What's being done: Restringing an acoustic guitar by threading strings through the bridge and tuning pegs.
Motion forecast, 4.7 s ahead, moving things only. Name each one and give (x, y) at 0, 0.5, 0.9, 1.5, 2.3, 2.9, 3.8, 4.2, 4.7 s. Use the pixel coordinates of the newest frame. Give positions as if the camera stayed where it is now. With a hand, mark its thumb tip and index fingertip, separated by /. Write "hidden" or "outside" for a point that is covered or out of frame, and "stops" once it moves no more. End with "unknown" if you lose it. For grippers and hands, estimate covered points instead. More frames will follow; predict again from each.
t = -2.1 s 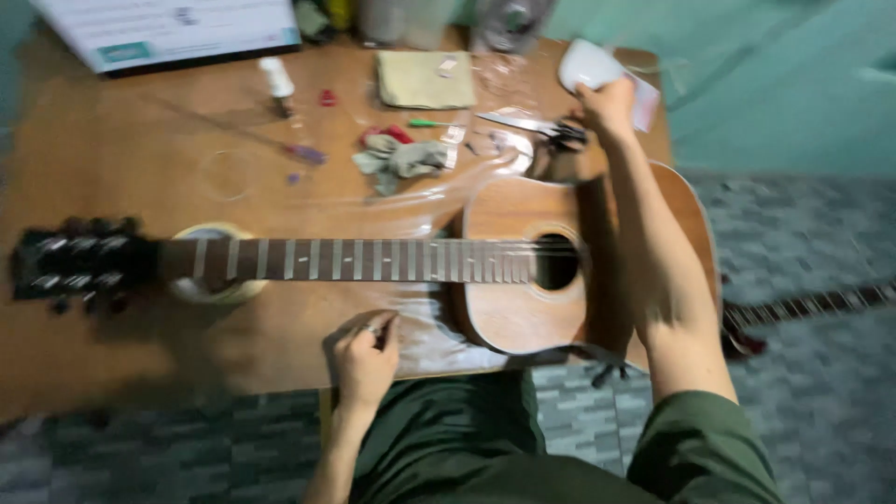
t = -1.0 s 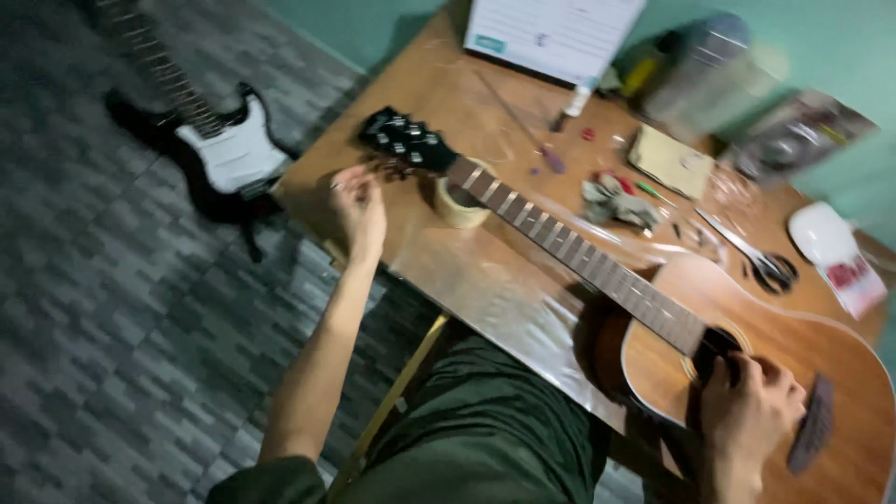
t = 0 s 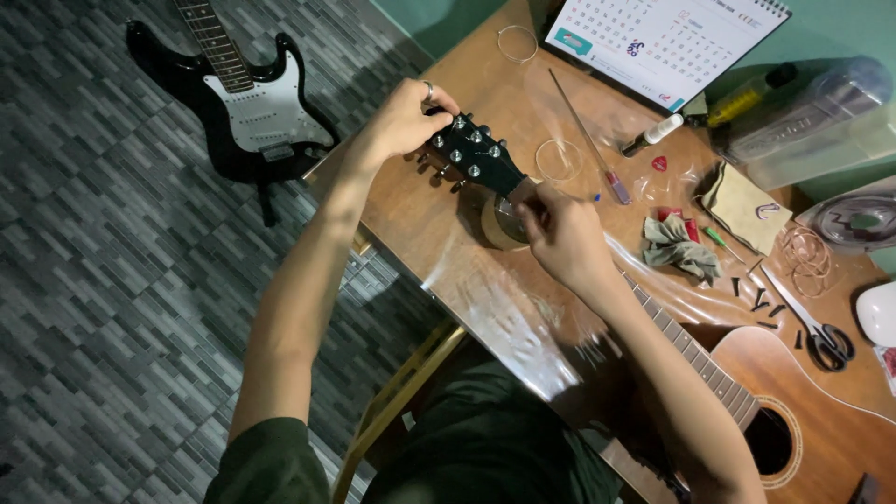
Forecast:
coiled guitar string with blue tag: (559, 160) (559, 160) hidden hidden (615, 237) (647, 294) (652, 356) (644, 387) (616, 391)
left hand: (448, 115)/(459, 113) (452, 127)/(457, 112) (442, 118)/(445, 114) (449, 115)/(452, 118) (653, 226)/(662, 224) (688, 276)/(688, 280) (713, 339)/(715, 342) (735, 393)/(737, 393) (705, 373)/(703, 401)
right hand: (524, 211)/(529, 216) (533, 267)/(570, 241) (534, 353)/(529, 330) (534, 389)/(522, 359) (546, 440)/(548, 406) (517, 395)/(511, 396) (810, 432)/(817, 413) (758, 384)/(747, 380) (722, 404)/(716, 404)

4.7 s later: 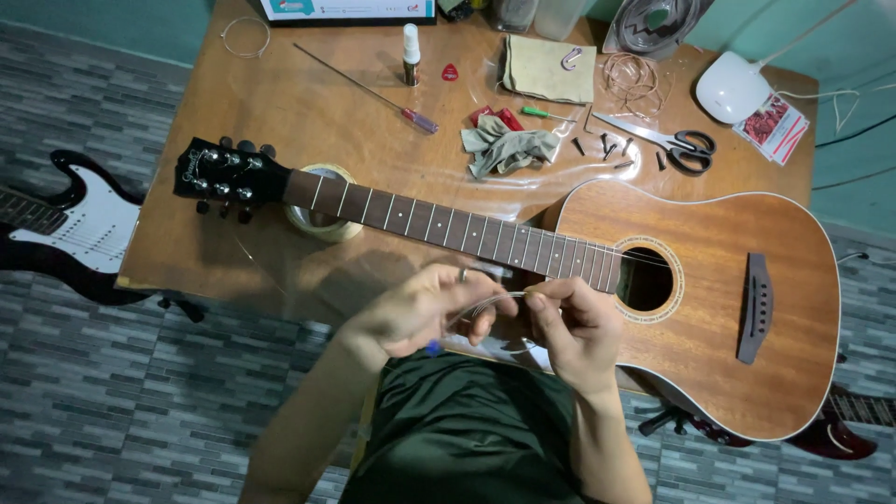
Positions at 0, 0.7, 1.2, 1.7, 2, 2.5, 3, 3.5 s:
coiled guitar string with blue tag: (493, 316) (503, 310) (490, 322) (494, 302) (494, 300) (487, 303) (489, 296) (500, 293)
left hand: (486, 279)/(506, 304) (499, 298)/(507, 278) (486, 284)/(496, 297) (479, 275)/(471, 253) (471, 267)/(449, 236) (453, 270)/(465, 248) (451, 267)/(484, 262) (480, 276)/(475, 258)
right hand: (529, 295)/(524, 297) (540, 300)/(534, 320) (519, 301)/(511, 311) (537, 297)/(525, 300) (529, 301)/(525, 293) (513, 309)/(511, 301) (537, 280)/(522, 284) (536, 290)/(531, 289)

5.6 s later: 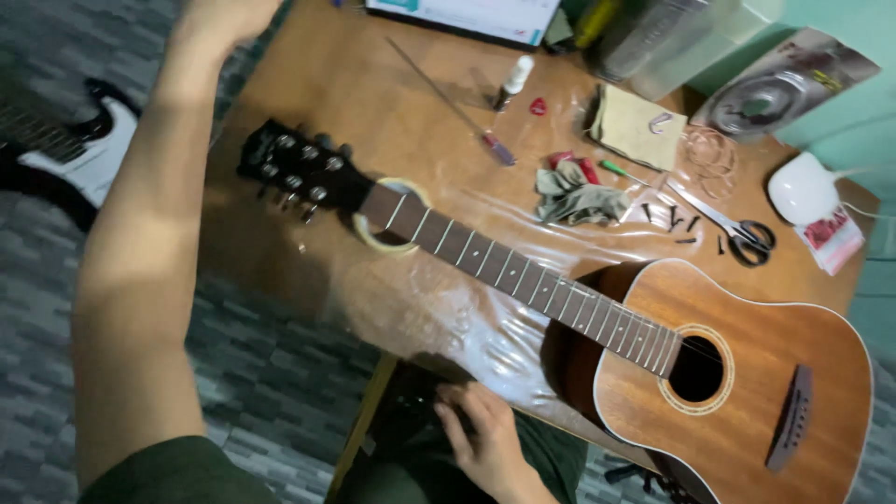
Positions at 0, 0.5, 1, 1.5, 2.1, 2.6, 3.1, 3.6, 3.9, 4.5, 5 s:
thin guitar string: hidden (294, 164) (283, 142) (272, 136) (261, 154) (429, 385) (523, 487) outside outside outside outside
right hand: (439, 402)/(439, 392) (316, 345)/(306, 324) (296, 349)/(299, 340) (284, 145)/(276, 144) (271, 162)/(263, 153) (432, 387)/(422, 382) outside outside outside outside outside

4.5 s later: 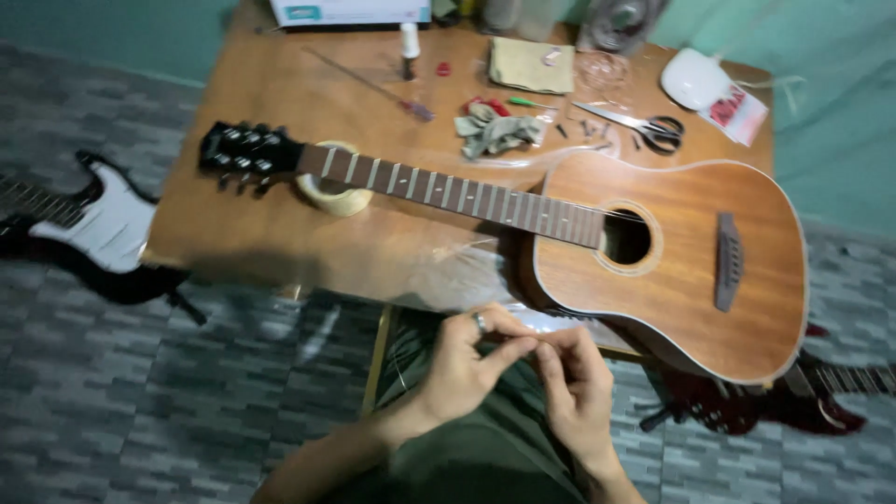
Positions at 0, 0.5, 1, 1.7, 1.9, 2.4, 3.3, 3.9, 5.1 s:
thin guitar string: (536, 340) (515, 348) (510, 346) (515, 337) (521, 332) (523, 340) (531, 330) (483, 299) (508, 285)
left hand: (535, 342)/(533, 339) (509, 352)/(505, 356) (507, 350)/(503, 356) (504, 343)/(508, 332) (511, 335)/(514, 325) (521, 340)/(519, 331) (526, 369)/(532, 361) (450, 247)/(491, 260) (504, 266)/(527, 276)
right hand: (545, 346)/(539, 352) (525, 350)/(521, 353) (510, 346)/(522, 362) (540, 338)/(529, 349) (539, 336)/(525, 345) (531, 348)/(522, 348) (561, 313)/(544, 297) (514, 345)/(493, 350) (531, 311)/(560, 284)

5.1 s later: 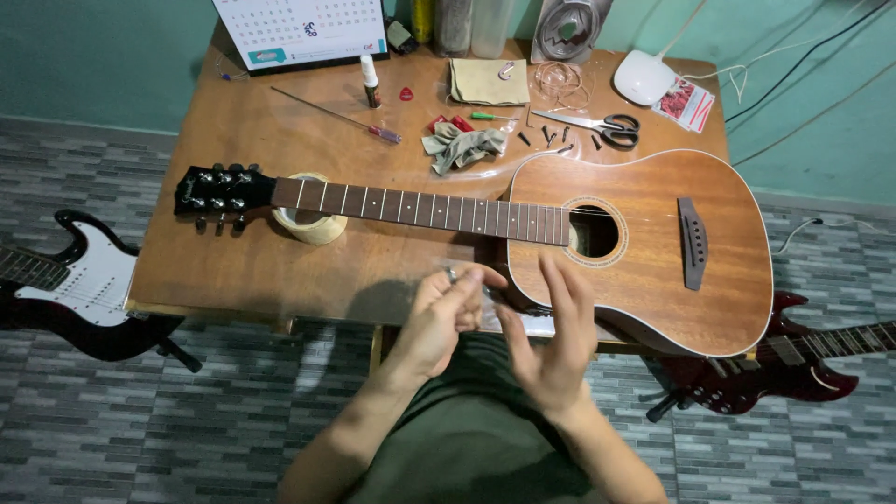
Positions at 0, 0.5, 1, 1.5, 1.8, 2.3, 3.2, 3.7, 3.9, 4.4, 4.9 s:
thin guitar string: (483, 287) (486, 287) (497, 289) (496, 287) (504, 292) (496, 306) (508, 297) (508, 293) (512, 299) (512, 298) (506, 308)
left hand: (476, 269)/(500, 276) (481, 276)/(493, 258) (491, 277)/(486, 309) (495, 277)/(504, 286) (494, 288)/(503, 295) (490, 298)/(490, 317) (496, 297)/(509, 302) (494, 289)/(508, 281) (492, 297)/(504, 290) (496, 299)/(507, 298) (496, 306)/(503, 308)
right hand: (504, 308)/(526, 278) (502, 296)/(481, 289) (511, 289)/(497, 287) (504, 293)/(501, 282) (516, 287)/(501, 280) (501, 314)/(501, 303) (526, 280)/(518, 276) (510, 303)/(516, 290) (538, 301)/(526, 305) (527, 296)/(516, 293) (509, 309)/(513, 301)

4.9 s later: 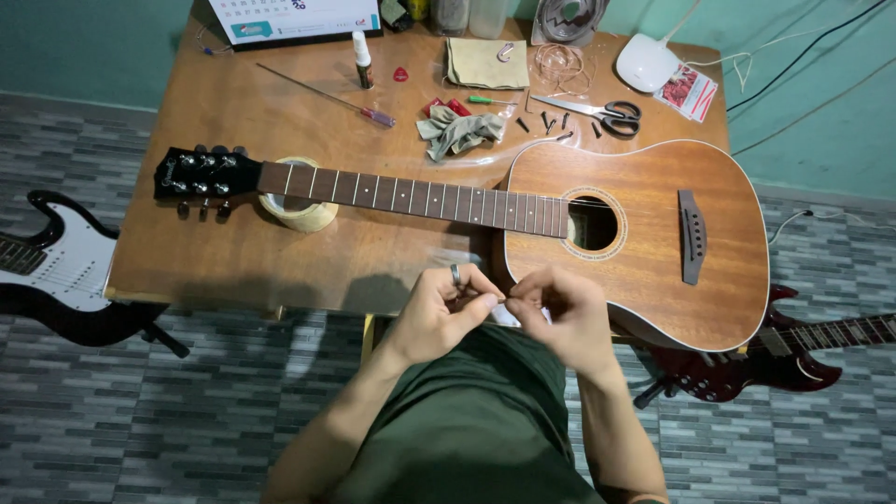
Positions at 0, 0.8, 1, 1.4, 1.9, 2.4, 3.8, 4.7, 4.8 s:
thin guitar string: (504, 300) (508, 296) (516, 296) (511, 288) (507, 288) (513, 292) (516, 315) (523, 322) (523, 322)
left hand: (494, 298)/(501, 299) (499, 292)/(503, 307) (504, 294)/(508, 309) (498, 284)/(505, 291) (489, 290)/(500, 295) (491, 297)/(503, 289) (507, 319)/(515, 312) (509, 333)/(511, 334) (510, 330)/(515, 326)
right hand: (507, 301)/(512, 293) (535, 280)/(520, 289) (539, 276)/(530, 283) (522, 299)/(519, 276) (517, 290)/(521, 277) (521, 300)/(526, 282) (521, 317)/(533, 311) (530, 319)/(550, 315) (527, 316)/(545, 316)

